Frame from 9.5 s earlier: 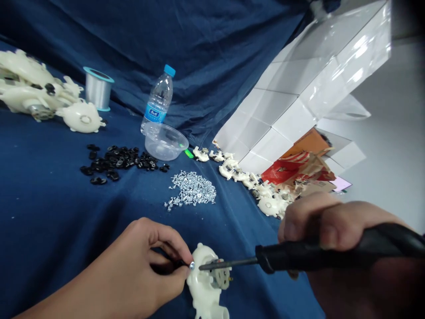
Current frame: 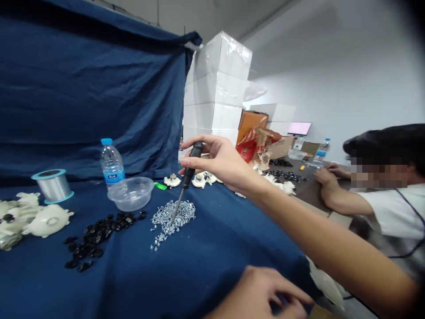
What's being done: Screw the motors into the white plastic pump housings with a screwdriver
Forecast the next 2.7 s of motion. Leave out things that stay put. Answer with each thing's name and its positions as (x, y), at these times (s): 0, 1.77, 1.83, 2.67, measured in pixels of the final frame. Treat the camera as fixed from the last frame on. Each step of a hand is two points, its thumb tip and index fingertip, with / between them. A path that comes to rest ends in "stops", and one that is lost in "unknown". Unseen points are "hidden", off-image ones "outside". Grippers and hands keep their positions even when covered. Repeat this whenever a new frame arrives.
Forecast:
black-handled screwdriver: (187, 177) (208, 211) (206, 211) (204, 214)
left hand: (303, 313)/(311, 300) (138, 251)/(141, 242) (135, 254)/(138, 248) outside
right hand: (176, 161)/(181, 149) (201, 189)/(199, 186) (201, 189)/(199, 186) (197, 192)/(198, 189)

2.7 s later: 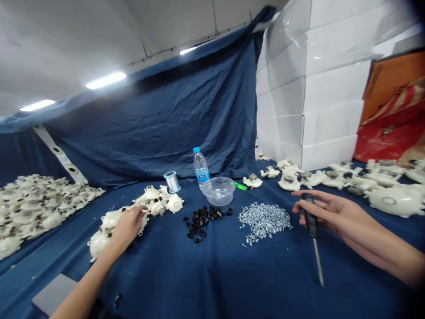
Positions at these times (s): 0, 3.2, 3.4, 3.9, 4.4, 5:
black-handled screwdriver: (313, 232) (305, 276) (303, 276) (301, 273) stops
left hand: (148, 213)/(147, 207) (237, 238)/(232, 237) (196, 227)/(195, 222) (193, 237)/(194, 234) (230, 258)/(225, 248) (261, 293)/(263, 292)
right hand: (297, 202)/(294, 197) (280, 306)/(272, 266) (279, 301)/(281, 275) (276, 298)/(280, 272) (276, 294)/(278, 272) (277, 292)/(277, 271)

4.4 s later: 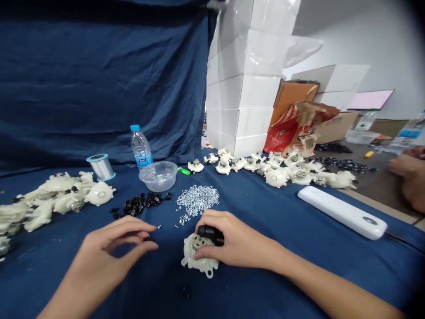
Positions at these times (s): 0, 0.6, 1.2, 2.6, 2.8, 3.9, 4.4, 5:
black-handled screwdriver: (214, 235) (214, 236) (215, 237) (188, 231) (188, 233) (182, 227) (180, 221) (185, 198)
white pump housing with motor: (199, 253) (199, 254) (199, 254) (191, 255) (191, 255) (187, 257) (185, 256) (190, 247)
small black plastic clip: hidden (182, 266) (181, 263) (174, 252) stops
left hand: (154, 239)/(151, 231) (183, 263)/(184, 262) (183, 263)/(184, 261) (182, 255)/(181, 252) (181, 253)/(177, 239) (178, 253)/(178, 242) (179, 249)/(179, 247) (181, 251)/(181, 249)
right hand: (192, 261)/(199, 240) (194, 258)/(198, 240) (194, 258)/(199, 242) (183, 238)/(168, 247) (184, 238)/(169, 249) (171, 257)/(175, 252) (166, 263)/(177, 242) (174, 198)/(182, 204)

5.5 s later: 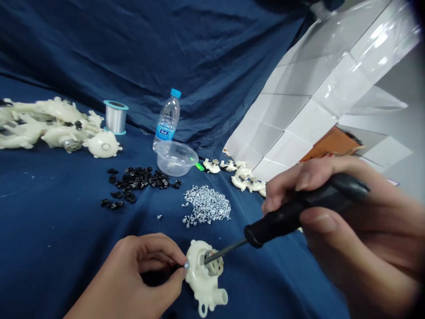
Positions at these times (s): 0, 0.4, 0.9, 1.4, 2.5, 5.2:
black-handled screwdriver: (243, 218) (250, 229) (250, 232) (241, 236) (247, 236) hidden
small black plastic clip: (179, 268) (178, 267) (178, 265) (178, 264) (177, 263) (179, 259)
left hand: (190, 276)/(187, 271) (190, 276)/(187, 271) (189, 275)/(187, 269) (190, 269)/(187, 266) (189, 267)/(187, 265) (173, 257)/(191, 257)

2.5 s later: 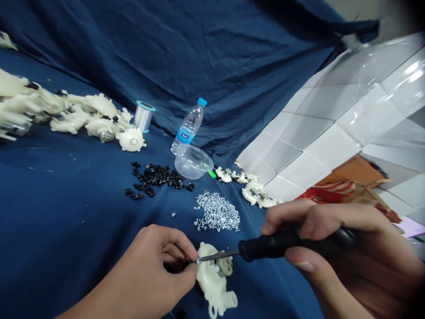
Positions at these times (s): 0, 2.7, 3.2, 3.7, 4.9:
black-handled screwdriver: (276, 245) hidden hidden (309, 263) (272, 215)
small black plastic clip: (190, 263) (194, 259) (196, 262) (188, 255) (188, 255)
left hand: (202, 269)/(199, 267) (187, 256)/(205, 260) (192, 260)/(210, 262) (193, 257)/(199, 249) (199, 264)/(192, 249)

